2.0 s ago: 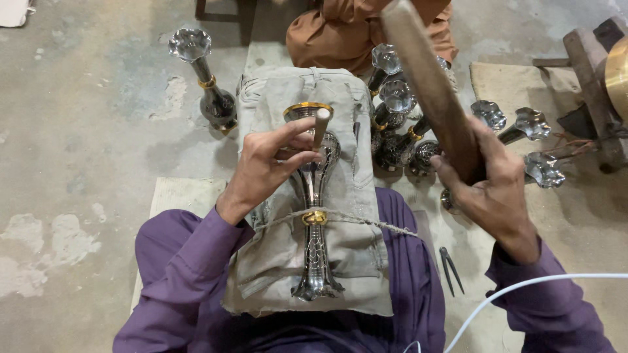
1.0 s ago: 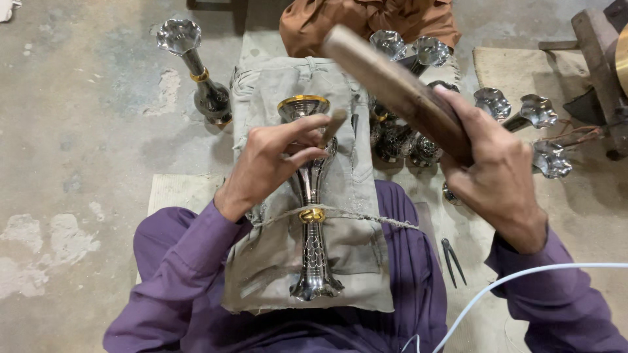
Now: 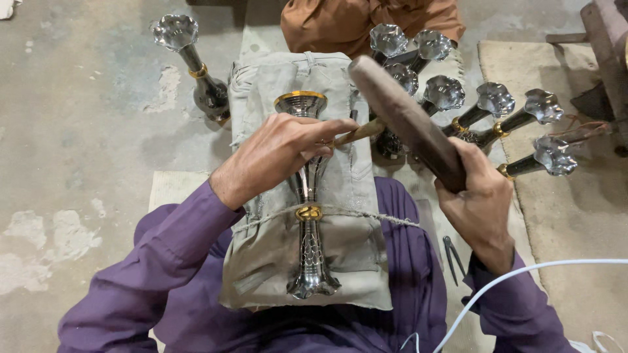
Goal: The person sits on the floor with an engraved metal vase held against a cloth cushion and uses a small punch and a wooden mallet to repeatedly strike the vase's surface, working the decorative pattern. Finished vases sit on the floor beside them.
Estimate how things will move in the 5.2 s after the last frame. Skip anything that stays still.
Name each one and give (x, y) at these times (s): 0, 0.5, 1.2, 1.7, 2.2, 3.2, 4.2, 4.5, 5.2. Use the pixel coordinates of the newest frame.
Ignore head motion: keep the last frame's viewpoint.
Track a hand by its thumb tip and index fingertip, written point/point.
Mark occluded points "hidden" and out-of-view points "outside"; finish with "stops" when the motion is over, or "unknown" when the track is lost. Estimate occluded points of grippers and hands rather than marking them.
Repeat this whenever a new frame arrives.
wooden mallet stick: (410, 126) (416, 125) (418, 164) (433, 180) (458, 172) (384, 117) (293, 89) (304, 53) (408, 57)
small punch: (355, 134) (358, 138) (362, 161) (360, 170) (351, 161) (317, 140) (284, 139) (291, 137) (327, 138)
left hand: (327, 151)/(356, 123) (329, 152)/(360, 124) (329, 159)/(369, 146) (329, 163)/(364, 158) (315, 153)/(359, 144) (310, 157)/(314, 124) (300, 155)/(283, 127) (303, 157)/(289, 125) (315, 159)/(323, 124)
right hand: (441, 174)/(448, 143) (432, 176)/(444, 149) (416, 191)/(428, 175) (413, 193)/(431, 185) (431, 184)/(457, 172) (456, 139)/(436, 100) (379, 107)/(350, 51) (383, 112)/(368, 64) (436, 126)/(446, 92)

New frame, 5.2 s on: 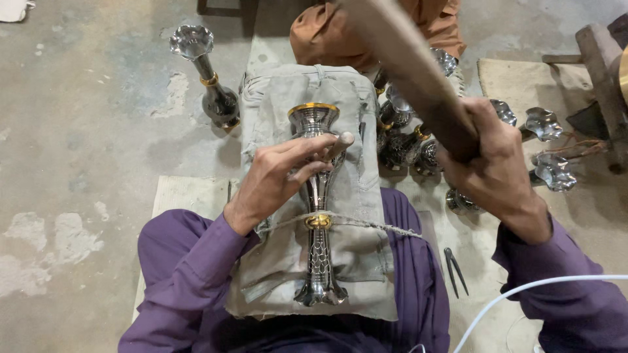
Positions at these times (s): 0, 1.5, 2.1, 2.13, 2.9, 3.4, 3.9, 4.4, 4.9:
wooden mallet stick: (417, 74) (466, 218) (379, 137) (383, 132) (330, 69) (289, 81) (364, 103) (385, 80) (398, 64)
small punch: (337, 148) (361, 182) (336, 160) (336, 157) (297, 148) (287, 148) (313, 147) (322, 148) (326, 147)
left hand: (324, 169)/(334, 135) (316, 175)/(351, 164) (320, 176)/(333, 149) (320, 177)/(332, 147) (309, 169)/(294, 137) (309, 169)/(285, 141) (318, 167)/(309, 132) (317, 169)/(315, 138) (320, 169)/(319, 135)
right hand: (443, 140)/(453, 108) (430, 178)/(453, 173) (442, 155)/(438, 130) (437, 155)/(440, 128) (409, 108)/(379, 40) (381, 116)/(343, 49) (423, 115)/(396, 76) (437, 130)/(437, 77) (430, 127)/(431, 85)

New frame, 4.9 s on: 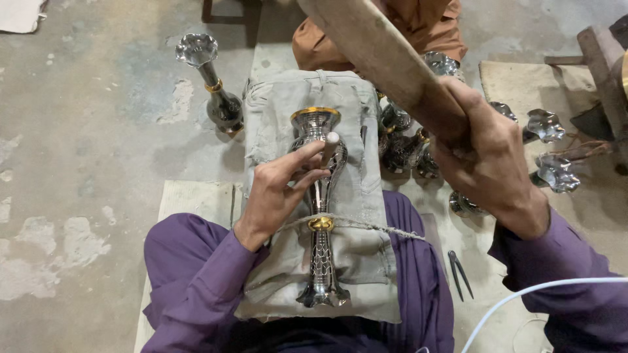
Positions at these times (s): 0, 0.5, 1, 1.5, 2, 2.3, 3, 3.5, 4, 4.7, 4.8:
wooden mallet stick: (397, 69) (408, 108) (416, 152) (390, 120) (329, 92) (363, 115) (396, 125) (363, 110) (374, 97) (444, 148) (401, 171)
small punch: (328, 151) (341, 156) (350, 170) (329, 156) (299, 150) (294, 156) (317, 154) (317, 150) (328, 153) (355, 172) (348, 180)
left hand: (323, 173)/(321, 139) (328, 181)/(337, 145) (331, 185)/(353, 157) (324, 181)/(323, 145) (313, 176)/(296, 147) (312, 176)/(289, 148) (319, 176)/(311, 142) (320, 176)/(311, 142) (323, 179)/(323, 142) (330, 190)/(352, 163) (326, 187)/(353, 170)
right hand: (431, 130)/(430, 89) (436, 159)/(443, 113) (431, 166)/(443, 134) (433, 142)/(420, 103) (389, 118)/(351, 65) (394, 110)/(355, 93) (418, 127)/(390, 100) (425, 132)/(394, 93) (430, 141)/(410, 111) (426, 177)/(434, 163) (440, 173)/(437, 160)

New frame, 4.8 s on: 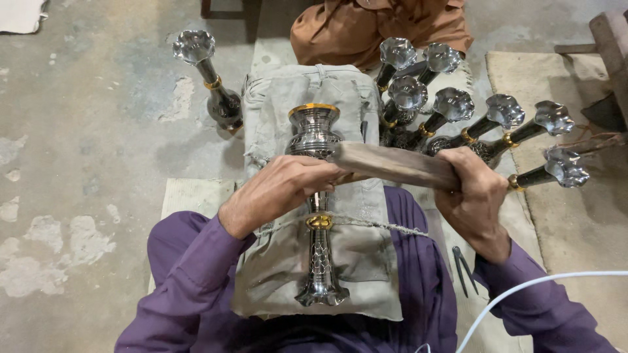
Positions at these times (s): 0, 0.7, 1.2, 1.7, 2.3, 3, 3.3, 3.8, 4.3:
wooden mallet stick: (402, 167) (380, 115) (354, 113) (356, 101) (361, 108) (371, 118) (371, 112) (386, 125) (403, 146)
small punch: (348, 177) (312, 152) (294, 160) (309, 153) (310, 152) (321, 153) (323, 150) (341, 153) (355, 166)
left hand: (326, 185)/(353, 168) (318, 178)/(306, 144) (314, 180)/(290, 151) (317, 176)/(303, 142) (319, 174)/(306, 143) (323, 177)/(313, 143) (325, 179)/(316, 141) (332, 182)/(337, 143) (337, 191)/(354, 155)
right hand: (443, 169)/(440, 156) (432, 125)/(396, 91) (396, 117)/(362, 98) (407, 127)/(386, 77) (394, 119)/(378, 81) (418, 129)/(391, 95) (430, 130)/(399, 98) (430, 148)/(422, 123) (425, 171)/(435, 156)

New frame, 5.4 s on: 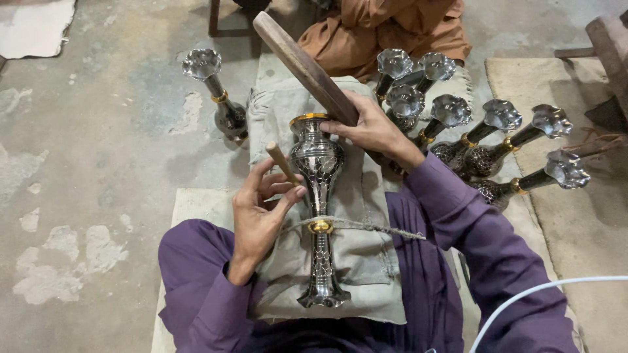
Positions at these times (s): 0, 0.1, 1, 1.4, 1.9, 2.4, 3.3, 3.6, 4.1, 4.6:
wooden mallet stick: (319, 83) (318, 81) (386, 111) (340, 94) (324, 105) (398, 127) (383, 120) (423, 103) (430, 125) (484, 162)
small punch: (284, 165) (287, 163) (296, 161) (296, 164) (297, 169) (306, 168) (334, 162) (339, 163) (350, 162) (364, 180)
left hand: (299, 191)/(281, 158) (303, 189)/(285, 155) (313, 185)/(292, 153) (313, 185)/(290, 155) (317, 188)/(293, 159) (318, 184)/(298, 156) (331, 187)/(328, 151) (332, 189)/(333, 149) (335, 188)/(345, 151) (335, 196)/(362, 169)
right hand: (323, 127)/(321, 91) (318, 128)/(319, 91) (407, 128)/(369, 90) (390, 122)/(349, 68) (388, 135)/(343, 87) (409, 139)/(374, 103) (427, 150)/(410, 107) (449, 156)/(449, 106) (430, 170)/(436, 130) (435, 191)/(446, 172)

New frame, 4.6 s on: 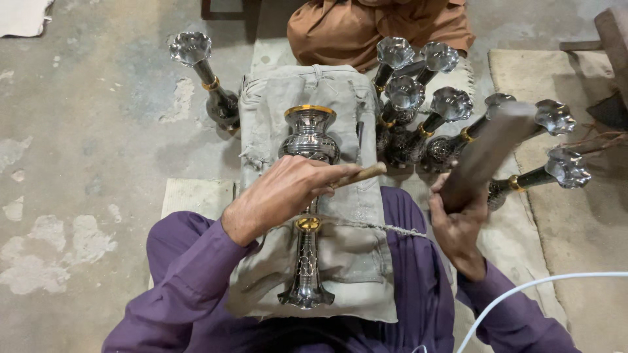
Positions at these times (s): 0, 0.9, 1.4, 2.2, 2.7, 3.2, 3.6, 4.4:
wooden mallet stick: (483, 159) (415, 123) (367, 88) (388, 113) (371, 87) (386, 121) (459, 156) (403, 150)
small punch: (359, 176) (327, 164) (300, 157) (299, 165) (308, 158) (328, 158) (354, 176) (303, 161)
left hand: (329, 191)/(357, 165) (315, 191)/(320, 151) (309, 183)/(292, 149) (313, 187)/(296, 153) (316, 184)/(303, 149) (321, 188)/(322, 149) (327, 198)/(354, 163) (312, 187)/(296, 152)
right hand: (432, 187)/(444, 168) (445, 158)/(443, 110) (421, 121)/(385, 74) (422, 130)/(375, 84) (422, 136)/(392, 80) (421, 158)/(408, 104) (429, 185)/(442, 155) (428, 178)/(410, 132)

